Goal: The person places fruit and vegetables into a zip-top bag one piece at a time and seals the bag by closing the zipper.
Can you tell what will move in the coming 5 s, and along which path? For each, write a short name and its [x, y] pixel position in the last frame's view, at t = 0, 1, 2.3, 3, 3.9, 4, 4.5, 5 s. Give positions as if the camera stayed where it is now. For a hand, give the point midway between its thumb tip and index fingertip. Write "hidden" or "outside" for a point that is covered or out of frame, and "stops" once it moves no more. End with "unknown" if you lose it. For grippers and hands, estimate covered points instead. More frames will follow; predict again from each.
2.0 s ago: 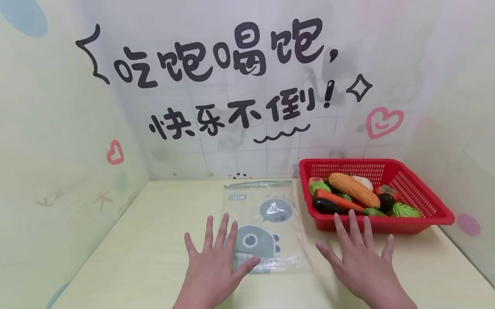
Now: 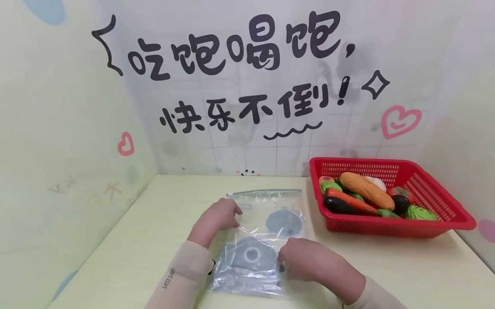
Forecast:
clear zip-top bag: [259, 240] [258, 213] [272, 213] [274, 201] [272, 203] [272, 203] [269, 205] [267, 208]
long purple eggplant: [340, 206] [340, 206] [340, 206] [340, 206] [332, 204] [333, 202] [350, 193] [368, 150]
left hand: [233, 219] [220, 173] [231, 188] [248, 191] [249, 191] [250, 191] [249, 190] [253, 193]
right hand: [282, 270] [309, 172] [313, 175] [308, 174] [320, 212] [318, 209] [336, 179] [390, 143]

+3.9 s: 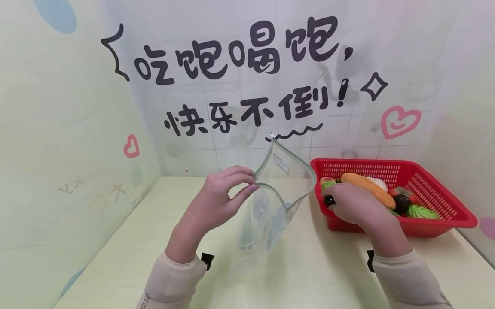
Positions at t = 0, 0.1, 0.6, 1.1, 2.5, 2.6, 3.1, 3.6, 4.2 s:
clear zip-top bag: [272, 199] [272, 199] [269, 202] [267, 204] [272, 178] [270, 180] [266, 187] [287, 207] [287, 216]
long purple eggplant: [333, 202] [333, 200] [349, 190] [363, 144] [266, 208] [263, 210] [262, 218] [287, 245] [292, 252]
left hand: [250, 188] [251, 188] [250, 188] [254, 190] [241, 130] [239, 134] [226, 148] [233, 171] [236, 178]
right hand: [320, 211] [319, 208] [335, 177] [383, 138] [282, 126] [278, 138] [293, 158] [324, 158] [321, 166]

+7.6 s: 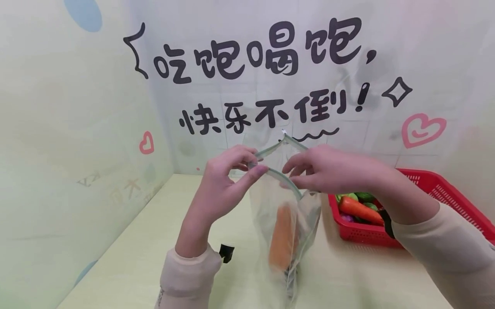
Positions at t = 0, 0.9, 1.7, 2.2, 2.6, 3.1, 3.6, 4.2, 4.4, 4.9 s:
clear zip-top bag: [286, 216] [285, 206] [285, 206] [284, 206] [284, 207] [283, 208] [284, 208] [282, 205] stops
long purple eggplant: [292, 266] [294, 244] [293, 245] [294, 245] [293, 244] [291, 246] [290, 246] [289, 242] stops
yellow-orange corn cob: [282, 238] [274, 236] [275, 238] [276, 236] [275, 237] [272, 238] [271, 239] [270, 234] stops
long green pepper: [409, 226] [409, 226] [409, 226] [409, 226] [406, 223] [381, 209] [366, 211] [340, 116] [304, 114] [280, 204]
left hand: [255, 171] [248, 155] stops
right hand: [279, 183] [308, 129] unknown

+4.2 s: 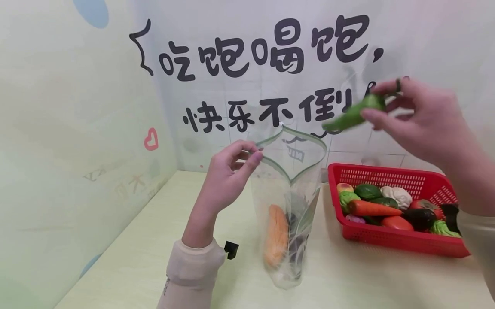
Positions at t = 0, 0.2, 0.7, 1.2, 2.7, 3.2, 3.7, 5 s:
long purple eggplant: [295, 244] [294, 244] [292, 246] [289, 234] [286, 231] stops
long green pepper: [354, 115] [319, 113] [293, 206] [289, 250] [287, 251] [286, 251] [285, 250] [272, 256]
orange carrot: [374, 209] [374, 209] [374, 209] [374, 209] [358, 211] [356, 208] [358, 182] [296, 127]
right hand: [356, 117] [324, 102] [285, 176] [284, 161] [344, 221] [343, 217] [338, 183] [297, 114]

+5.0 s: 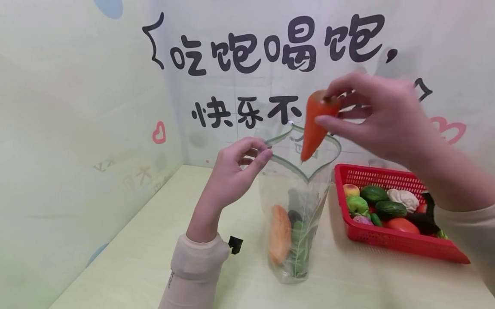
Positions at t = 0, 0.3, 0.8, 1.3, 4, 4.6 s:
orange carrot: [317, 123] [297, 173] [297, 197] [289, 223] stops
round red tomato: [402, 227] [402, 227] [402, 227] [402, 227] [392, 216] [378, 212]
right hand: [314, 111] [288, 152] [291, 170] [287, 160] [372, 214] [364, 216]

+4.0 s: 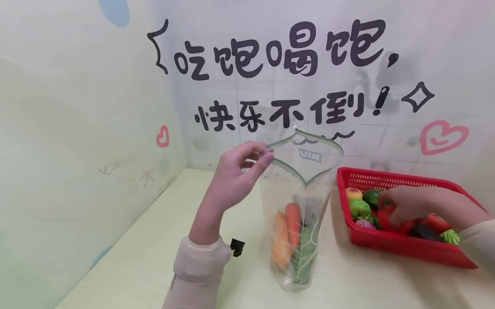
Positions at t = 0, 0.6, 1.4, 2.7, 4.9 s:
yellow-orange corn cob: [281, 242] [280, 241] [281, 241] [284, 230] [285, 231]
round red tomato: [394, 220] [381, 216] [342, 122] [290, 258] [291, 258]
right hand: [375, 218] [367, 219] [330, 132] [287, 196] unknown

